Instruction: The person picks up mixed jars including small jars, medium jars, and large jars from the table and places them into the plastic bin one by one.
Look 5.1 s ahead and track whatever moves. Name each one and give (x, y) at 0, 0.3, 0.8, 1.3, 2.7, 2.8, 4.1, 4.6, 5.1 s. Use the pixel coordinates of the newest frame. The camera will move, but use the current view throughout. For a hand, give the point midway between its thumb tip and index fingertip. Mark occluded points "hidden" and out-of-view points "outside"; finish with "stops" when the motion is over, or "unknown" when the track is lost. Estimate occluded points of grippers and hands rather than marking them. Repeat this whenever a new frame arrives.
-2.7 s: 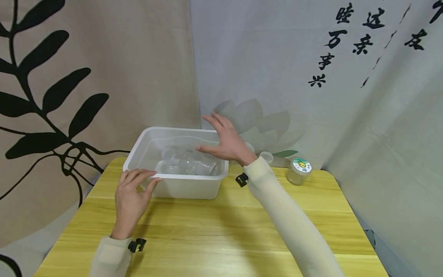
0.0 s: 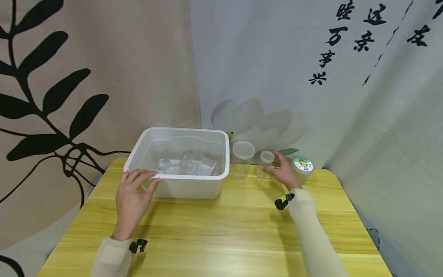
small clear lidded jar: (265, 164) (265, 164) (264, 163) (265, 162) (265, 158) (265, 158) (263, 152) (258, 148) (247, 144)
right hand: (263, 158) (260, 162) (261, 163) (262, 163) (261, 157) (261, 157) (260, 152) (255, 148) (244, 144)

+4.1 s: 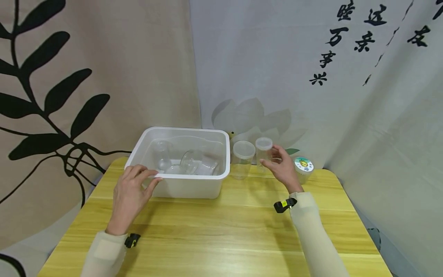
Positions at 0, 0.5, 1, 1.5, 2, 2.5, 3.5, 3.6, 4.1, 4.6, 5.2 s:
small clear lidded jar: (264, 152) (258, 148) (247, 144) (233, 141) (219, 140) (210, 137) (170, 154) stops
right hand: (260, 152) (255, 148) (245, 144) (232, 142) (221, 138) (210, 137) (206, 131) (207, 132) (216, 134) (228, 135) (235, 136)

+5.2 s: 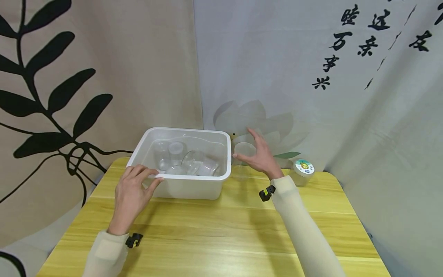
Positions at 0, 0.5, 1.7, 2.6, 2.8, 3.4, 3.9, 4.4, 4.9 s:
large clear lidded jar: (243, 161) (243, 161) (243, 162) (245, 159) (246, 159) (246, 156) (247, 152) (245, 147) (243, 143)
right hand: (237, 141) (243, 147) (240, 159) (242, 155) (242, 154) (243, 151) (244, 147) (243, 141) (241, 135)

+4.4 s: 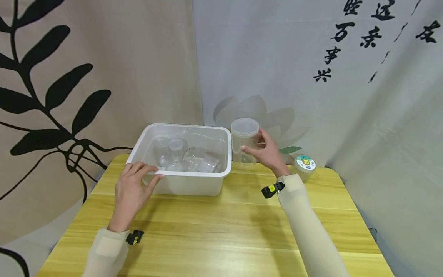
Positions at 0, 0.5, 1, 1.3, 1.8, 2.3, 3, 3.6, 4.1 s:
large clear lidded jar: (245, 142) (243, 138) (239, 134) (233, 131) (220, 130) (209, 135) (174, 149) stops
right hand: (243, 137) (241, 131) (236, 125) (229, 122) (215, 123) (202, 128) (208, 131) (222, 137) unknown

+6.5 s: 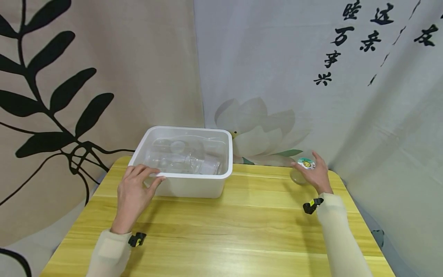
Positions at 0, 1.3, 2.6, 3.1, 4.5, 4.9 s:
short jar with colorful cartoon lid: (302, 171) (303, 171) (293, 170) (287, 166) (278, 159) (273, 155)
right hand: (300, 156) (302, 167) (292, 165) (284, 162) (274, 153) (267, 149)

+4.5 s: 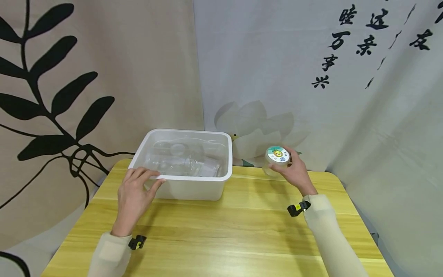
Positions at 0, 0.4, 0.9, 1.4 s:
short jar with colorful cartoon lid: (276, 161) (270, 156) (262, 153) hidden
right hand: (273, 155) (266, 151) (257, 146) unknown

